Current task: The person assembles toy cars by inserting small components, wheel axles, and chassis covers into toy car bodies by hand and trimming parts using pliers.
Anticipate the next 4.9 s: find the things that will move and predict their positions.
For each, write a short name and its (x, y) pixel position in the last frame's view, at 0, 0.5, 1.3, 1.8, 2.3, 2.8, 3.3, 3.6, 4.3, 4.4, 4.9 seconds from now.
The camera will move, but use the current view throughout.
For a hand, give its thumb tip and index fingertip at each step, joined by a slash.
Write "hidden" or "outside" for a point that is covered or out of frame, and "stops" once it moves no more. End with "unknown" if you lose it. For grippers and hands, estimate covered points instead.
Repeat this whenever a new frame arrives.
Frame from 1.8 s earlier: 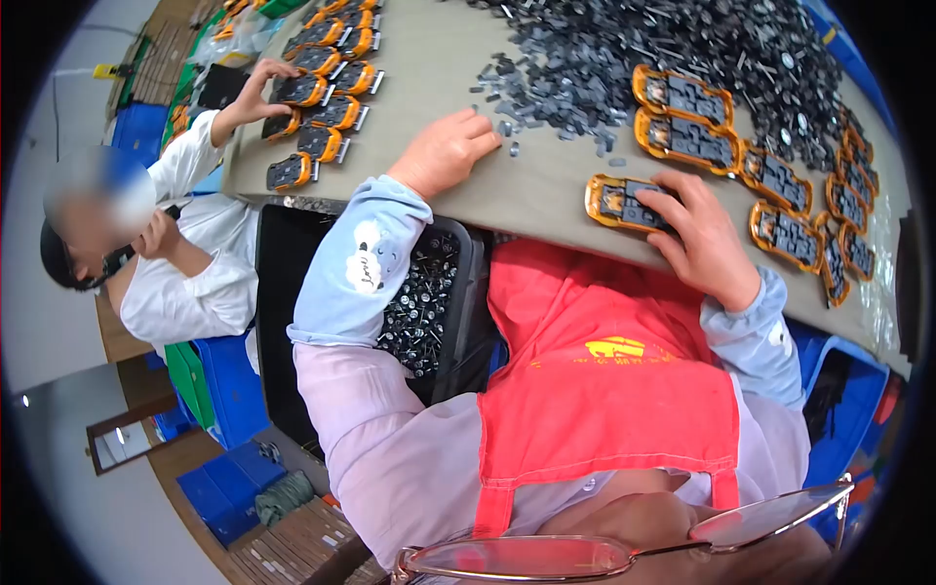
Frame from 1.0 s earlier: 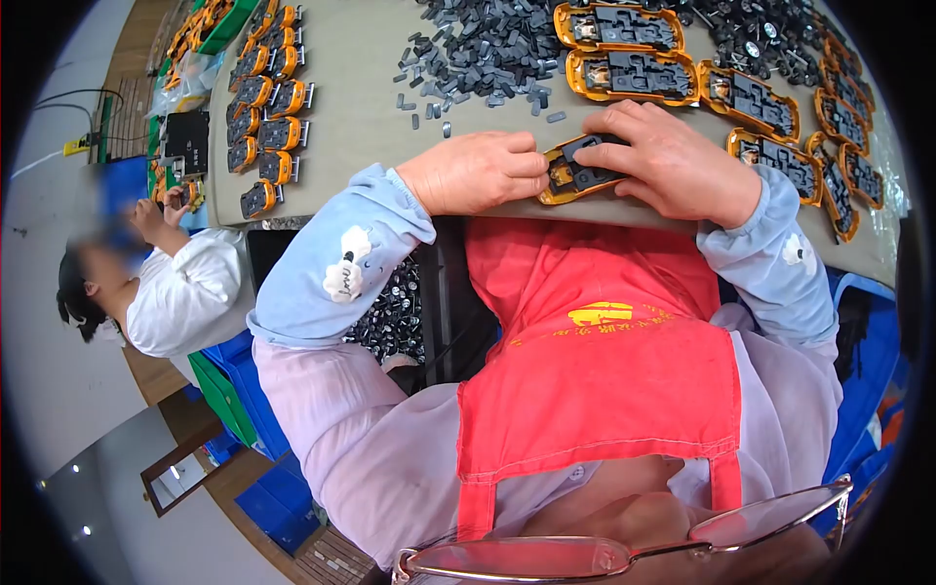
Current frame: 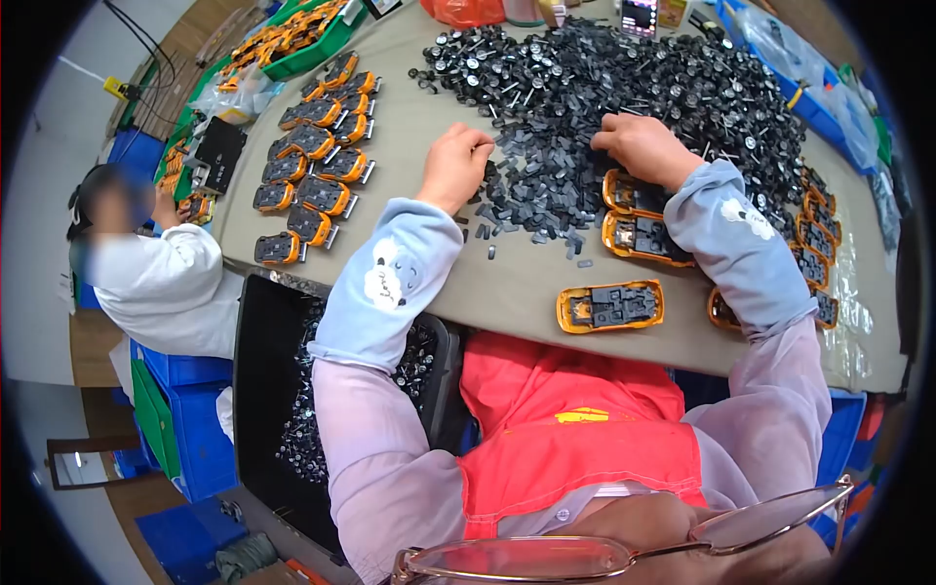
black chassis cover: hidden hidden hidden hidden hidden hidden hidden hidden hidden (793, 432) (780, 374)
wheel axle with black wheels: hidden hidden (558, 311) (582, 307) stops
wheel axle with black wheels: hidden (676, 116) (689, 308) (643, 304) (639, 302) (645, 294) stops
left hand: (486, 145)/(486, 143) (482, 115)/(478, 109) (552, 327)/(561, 285) (576, 330)/(594, 283) (573, 323)/(596, 277) (561, 310)/(568, 261) (540, 300)/(545, 274) (521, 287)/(522, 263) (509, 266)/(503, 249) (514, 265)/(508, 248) (717, 412)/(737, 368)
right hand: (617, 152)/(603, 146) (683, 119)/(681, 106) (690, 338)/(685, 286) (648, 329)/(630, 273) (768, 329)/(777, 300) (841, 293)/(840, 285) (802, 200)/(802, 189) (854, 388)/(854, 384) (791, 429)/(794, 434) (793, 437)/(794, 438) (765, 408)/(769, 385)

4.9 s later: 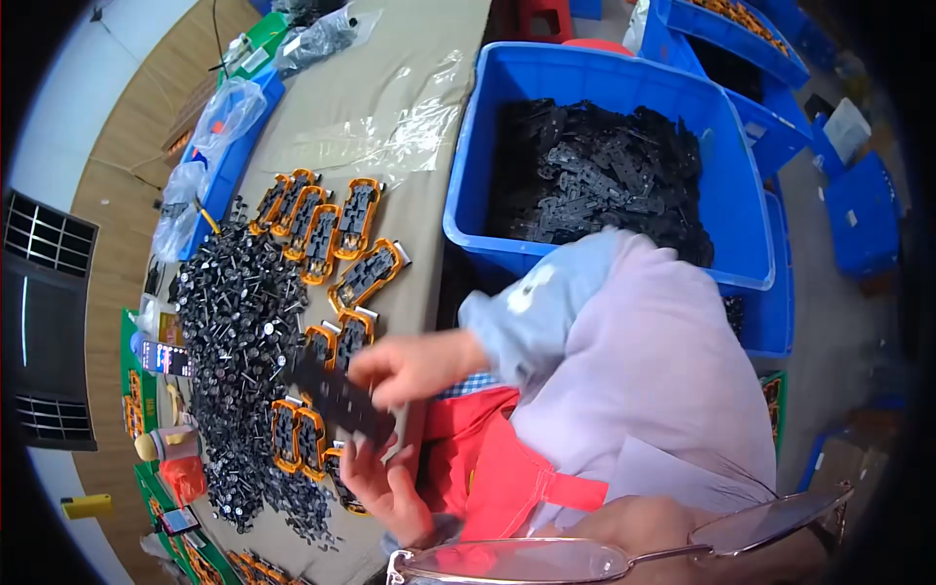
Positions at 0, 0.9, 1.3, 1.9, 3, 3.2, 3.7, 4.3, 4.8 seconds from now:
orange toy car body: (345, 483) (345, 483) (347, 484) (361, 488) (367, 479) (371, 480) (373, 474) (374, 474) (348, 476)
black chassis cover: (341, 399) (341, 479) (339, 494) (352, 498) (359, 488) (364, 490) (367, 484) (373, 485) (342, 484)
left hand: (381, 465)/(344, 447) (374, 519)/(341, 515) (368, 504)/(315, 504) (375, 510)/(339, 510) (366, 500)/(343, 495) (359, 500)/(352, 494) (361, 492)/(357, 487) (366, 491)/(361, 482) (335, 506)/(330, 489)
right hand: (380, 403)/(360, 399) (364, 468)/(334, 471) (347, 482)/(325, 489) (375, 481)/(324, 481) (354, 481)/(349, 467) (358, 482)/(350, 470) (362, 479)/(350, 468) (365, 481)/(351, 473) (344, 468)/(339, 461)

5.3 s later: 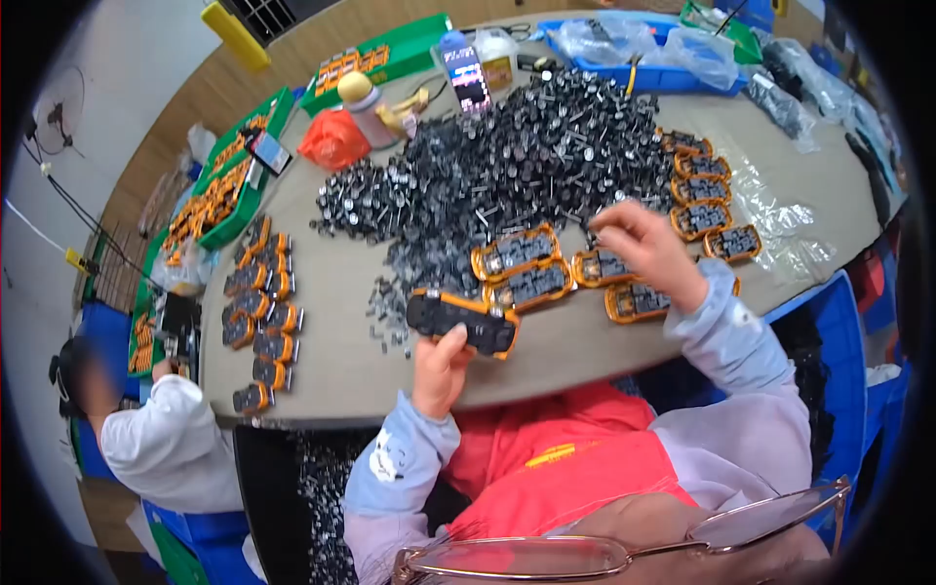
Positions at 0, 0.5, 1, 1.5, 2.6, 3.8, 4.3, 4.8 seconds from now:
orange toy car body: (462, 322) (472, 338) (475, 330) (508, 369) (535, 426) (558, 431) stops
black chassis cover: (461, 323) (469, 339) (472, 333) (508, 369) (535, 427) (557, 434) stops
yellow-handled pliers: (632, 75) (632, 75) (655, 129) (686, 255) (586, 409) (595, 422) (594, 425) (605, 400)
left hand: (467, 332)/(466, 306) (464, 343)/(469, 310) (471, 336)/(471, 310) (514, 376)/(510, 357) (552, 442)/(522, 399) (572, 452)/(550, 401) (572, 457)/(552, 405) (568, 447)/(546, 400)
right hand: (602, 233)/(596, 225) (647, 86)/(644, 87) (626, 51)/(632, 44) (722, 247)/(691, 222) (578, 423)/(574, 406) (617, 428)/(609, 416) (616, 433)/(607, 420) (622, 414)/(607, 395)

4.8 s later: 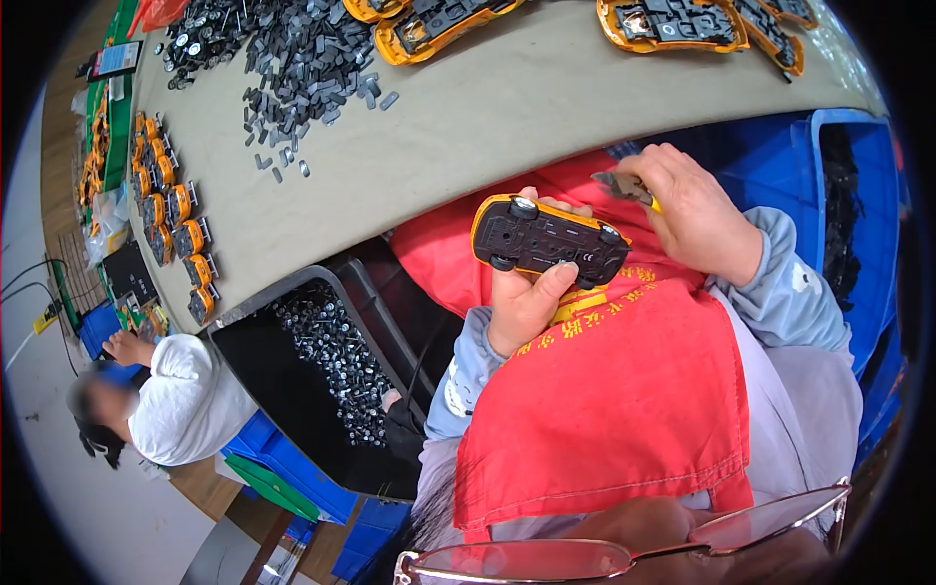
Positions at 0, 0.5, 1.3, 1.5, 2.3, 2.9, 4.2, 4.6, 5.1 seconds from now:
orange toy car body: (550, 241) (549, 240) (553, 244) (551, 242) (556, 239) (558, 243) (411, 173) (402, 155) (429, 149)
black chassis cover: (550, 243) (549, 245) (553, 251) (551, 250) (556, 242) (558, 246) (410, 178) (402, 162) (431, 152)
yellow-handled pliers: (630, 190) (610, 223) (611, 229) (611, 228) (625, 180) (606, 218) hidden hidden hidden
left hand: (576, 271)/(527, 187) (578, 278)/(524, 191) (582, 278)/(534, 197) (582, 277)/(537, 197) (572, 266)/(543, 190) (576, 270)/(539, 195) (420, 192)/(379, 148) (416, 174)/(381, 133) (400, 177)/(354, 138)
right hand: (653, 206)/(629, 176) (645, 224)/(619, 192) (640, 229)/(638, 218) (636, 230)/(632, 218) (634, 197)/(617, 171) (632, 221)/(614, 202) unknown

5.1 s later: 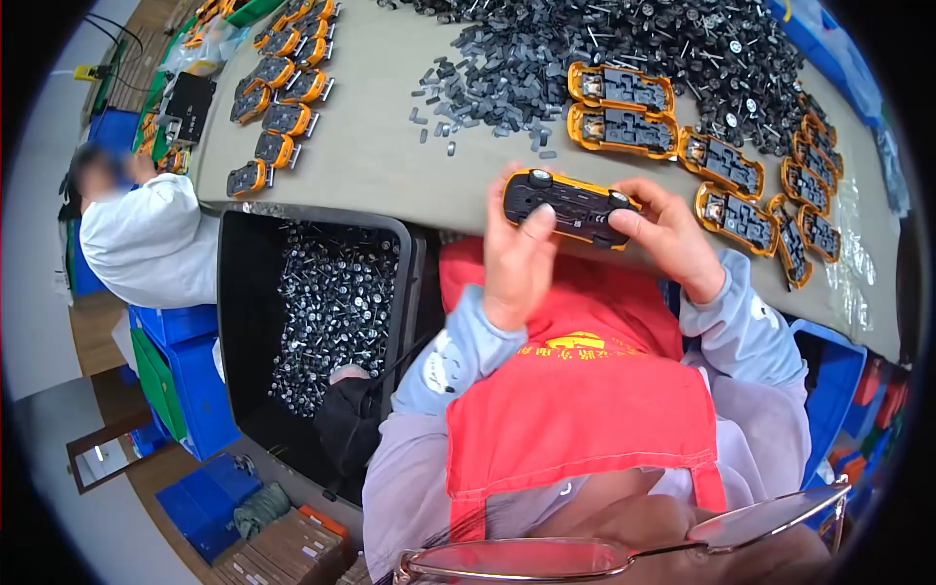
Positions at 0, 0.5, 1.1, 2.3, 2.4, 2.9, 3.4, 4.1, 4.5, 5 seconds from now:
orange toy car body: (572, 206) (585, 210) (581, 205) (508, 202) (507, 205) (488, 192) (467, 190) (463, 195) (452, 197) (341, 214)
black chassis cover: (572, 209) (585, 216) (581, 205) (508, 202) (507, 205) (488, 192) (467, 190) (463, 195) (450, 197) (340, 215)
left hand: (556, 210)/(535, 165) (571, 201)/(563, 190) (554, 190)/(554, 175) (513, 208)/(507, 181) (512, 211)/(506, 183) (492, 201)/(490, 176) (472, 200)/(469, 176) (467, 204)/(466, 179) (454, 206)/(455, 181) (343, 219)/(341, 199)
right hand: (611, 217)/(607, 194) (602, 215)/(612, 196) (601, 209)/(607, 179) (527, 196)/(523, 190) (521, 197)/(517, 194) (538, 180)/(524, 168) (543, 183)/(526, 177) (538, 197)/(522, 192) (607, 432)/(571, 433) (681, 428)/(668, 442)

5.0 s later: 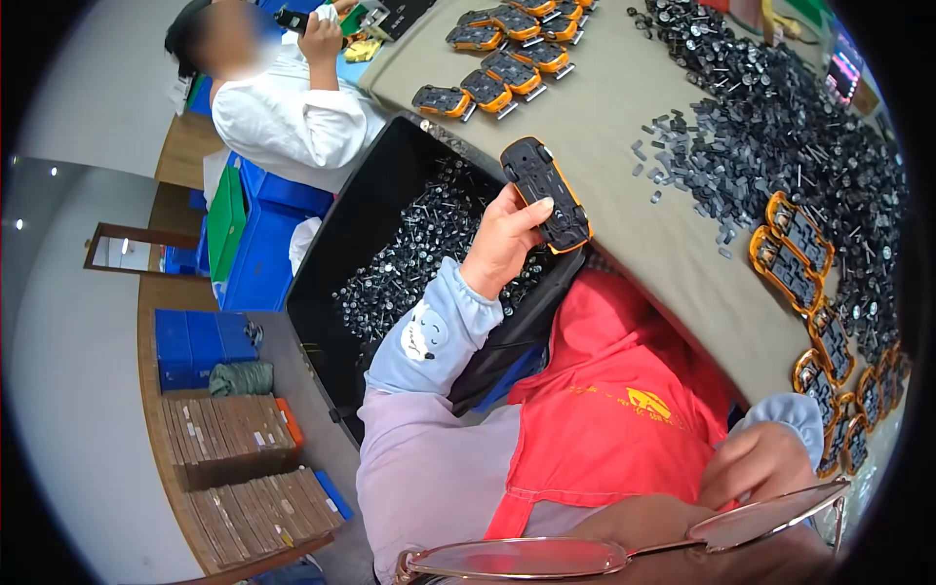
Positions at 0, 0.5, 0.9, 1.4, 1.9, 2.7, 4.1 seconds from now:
orange toy car body: (547, 195) (505, 183) (544, 209) (600, 240) (602, 223) (463, 49) (470, 47)
black chassis cover: (546, 195) (505, 183) (543, 209) (600, 240) (602, 222) (462, 46) (468, 43)
orange toy car body: (785, 271) (785, 271) (785, 271) (785, 271) (785, 271) (785, 271) (744, 308)
left hand: (550, 201)/(552, 181) (516, 189)/(513, 168) (550, 220)/(551, 187) (607, 259)/(600, 209) (599, 222)/(600, 198) (447, 46)/(454, 53) (703, 287)/(725, 302)
right hand: (746, 520)/(721, 530) (745, 582)/(760, 543) (671, 326)/(657, 299) (613, 243)/(612, 240) (621, 234)/(613, 224) (611, 232)/(604, 221) (771, 334)/(772, 309)

